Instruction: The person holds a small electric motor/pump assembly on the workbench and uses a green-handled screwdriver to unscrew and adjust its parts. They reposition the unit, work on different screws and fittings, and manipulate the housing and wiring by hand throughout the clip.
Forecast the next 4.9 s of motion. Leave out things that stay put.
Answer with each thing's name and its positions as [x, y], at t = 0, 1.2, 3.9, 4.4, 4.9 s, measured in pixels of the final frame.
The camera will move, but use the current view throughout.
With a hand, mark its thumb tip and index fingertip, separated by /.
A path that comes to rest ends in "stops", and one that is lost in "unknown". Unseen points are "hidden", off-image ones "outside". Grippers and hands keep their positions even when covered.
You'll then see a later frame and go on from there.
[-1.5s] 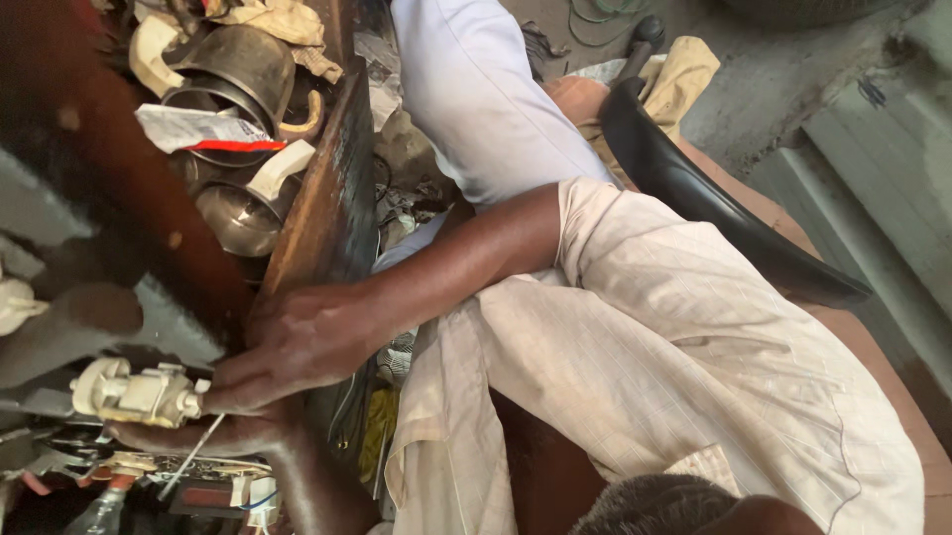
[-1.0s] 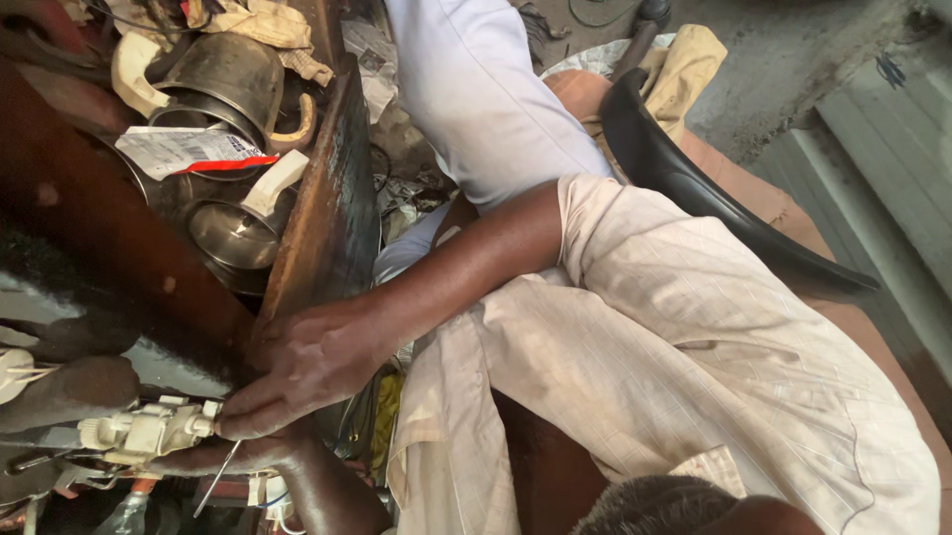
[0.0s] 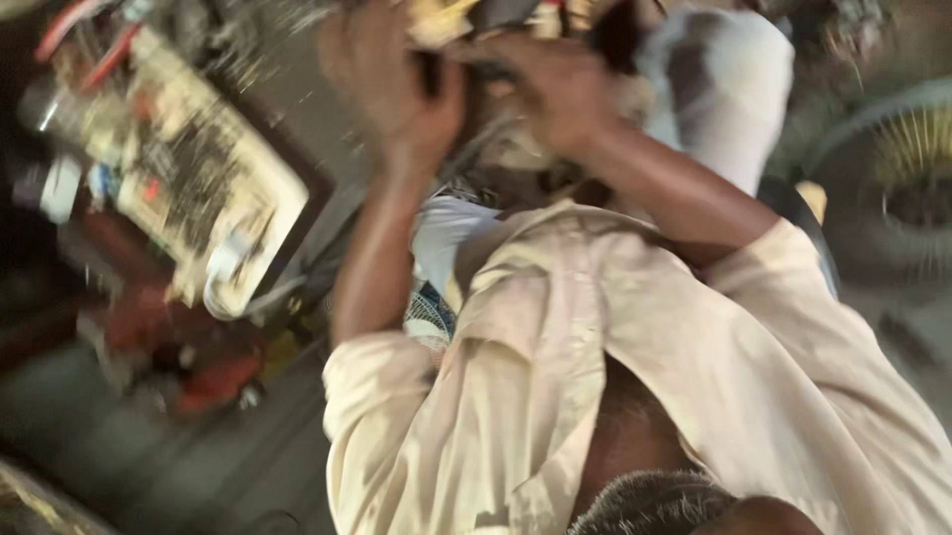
small motor pump assembly with cream plastic housing: [439, 22] [378, 205] [340, 190] [325, 233] [332, 229]
left hand: [448, 52]/[394, 6] [337, 204]/[350, 166] [352, 198]/[299, 175] [326, 236]/[280, 215] [325, 238]/[304, 215]
right hand: [496, 92]/[485, 47] [493, 135]/[480, 102] unknown

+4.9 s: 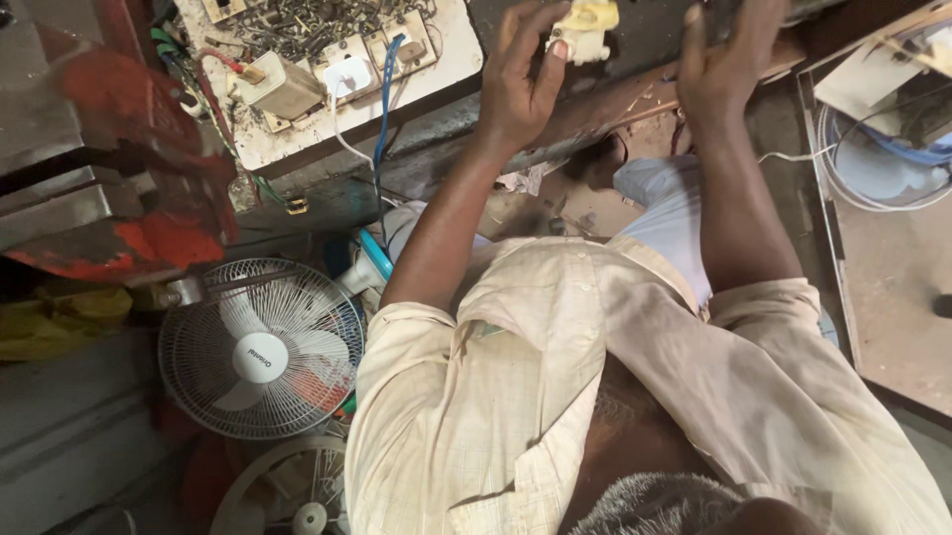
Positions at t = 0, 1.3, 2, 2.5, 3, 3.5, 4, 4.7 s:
small motor pump assembly with cream plastic housing: [585, 30] [575, 33] [566, 48] [569, 13] outside outside outside outside
left hand: [562, 39]/[561, 0] [571, 57]/outside [578, 65]/outside unknown
right hand: [678, 15]/outside [580, 48]/[604, 14] [576, 35]/[596, 5] unknown

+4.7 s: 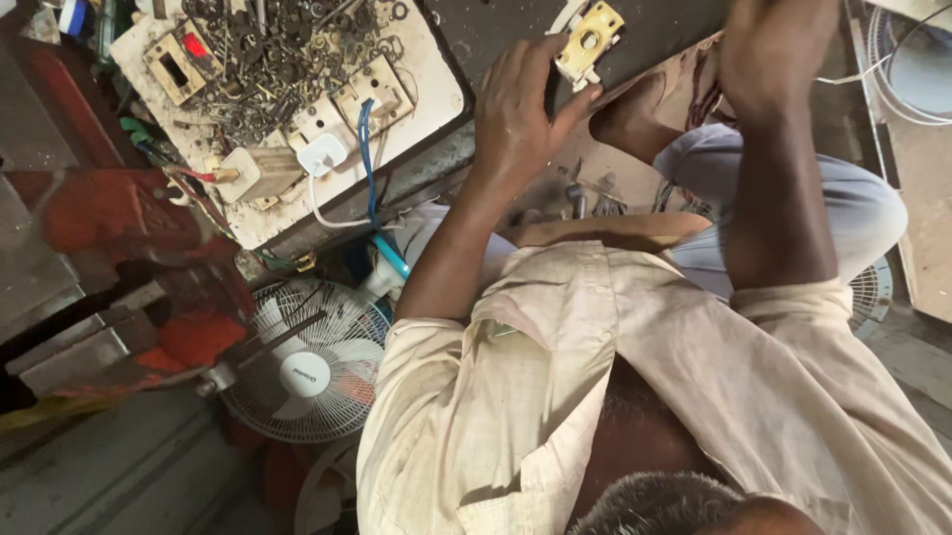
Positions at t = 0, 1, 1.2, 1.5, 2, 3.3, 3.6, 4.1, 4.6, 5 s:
small motor pump assembly with cream plastic housing: [588, 42] [572, 100] [572, 103] [568, 100] [559, 93] [531, 111] stops
green-handled screwdriver: hidden [619, 165] [619, 166] [613, 156] [606, 150] [621, 138] [614, 131] stops
left hand: [596, 86]/[560, 35] [591, 120]/[555, 87] [591, 124]/[554, 87] [585, 117]/[551, 89] [579, 107]/[547, 73] [554, 118]/[519, 96] [553, 116]/[515, 91] stops
right hand: outside [629, 184]/[641, 173] [625, 186]/[640, 178] [628, 173]/[633, 174] [621, 167]/[631, 162] [627, 149]/[670, 140] [646, 134]/[643, 156] [624, 157]/[652, 148] [628, 157]/[664, 138] [646, 147]/[662, 122]

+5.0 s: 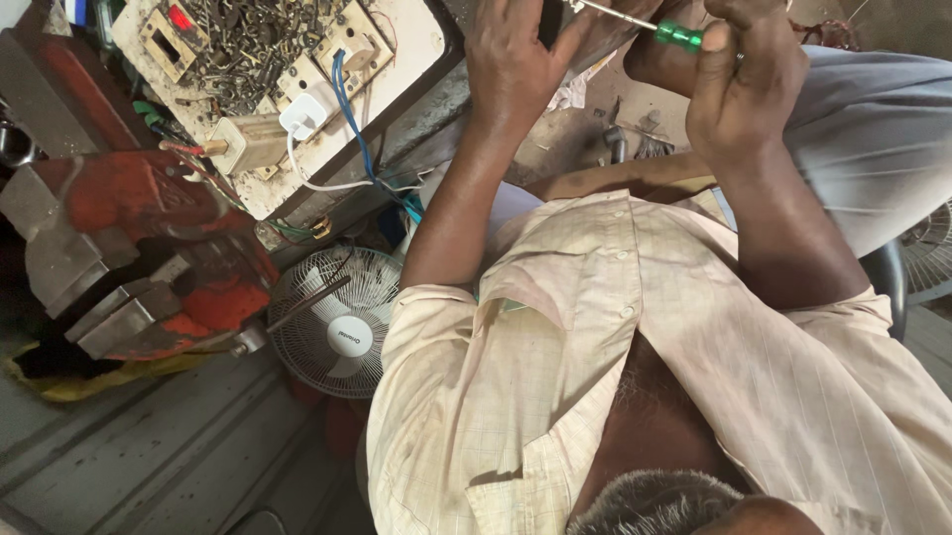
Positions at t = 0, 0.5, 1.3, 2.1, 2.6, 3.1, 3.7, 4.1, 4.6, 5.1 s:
right hand: [703, 33]/outside [677, 58]/[720, 16] [680, 46]/[727, 3] [708, 19]/outside [678, 52]/[710, 21] [682, 47]/[713, 22] [687, 41]/[723, 5] [695, 33]/outside [674, 58]/[710, 21] [680, 49]/[703, 32]

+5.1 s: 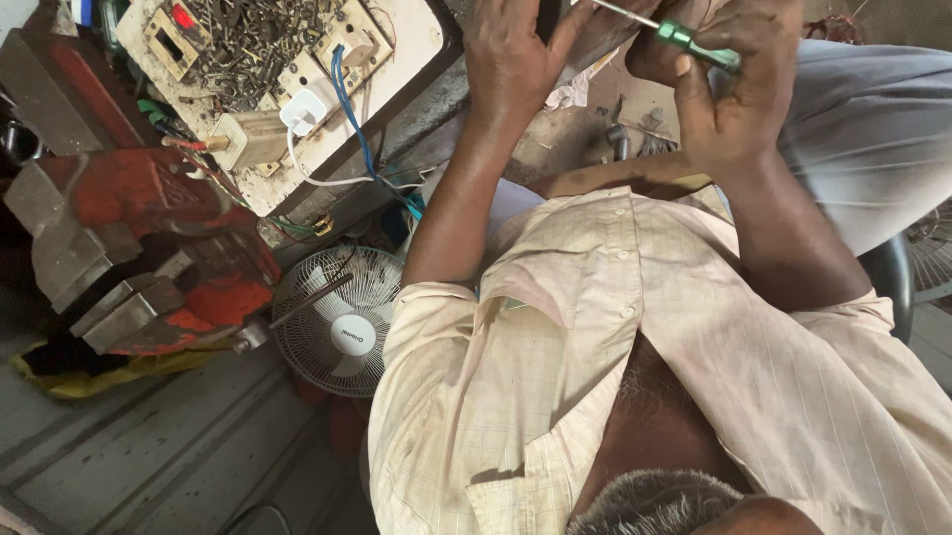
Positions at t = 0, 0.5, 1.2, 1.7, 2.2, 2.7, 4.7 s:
small motor pump assembly with cream plastic housing: [561, 3] [557, 1] outside [555, 2] [573, 1] outside outside
green-handled screwdriver: [666, 30] [664, 28] [684, 20] hidden hidden hidden hidden
left hand: [588, 5]/outside [583, 4]/outside [583, 0]/outside [580, 9]/outside [587, 9]/outside [595, 6]/outside outside
right hand: [686, 53]/[709, 37] [688, 48]/[716, 26] [704, 45]/outside [601, 32]/[615, 21] [603, 4]/[607, 4] [613, 14]/[617, 8] outside

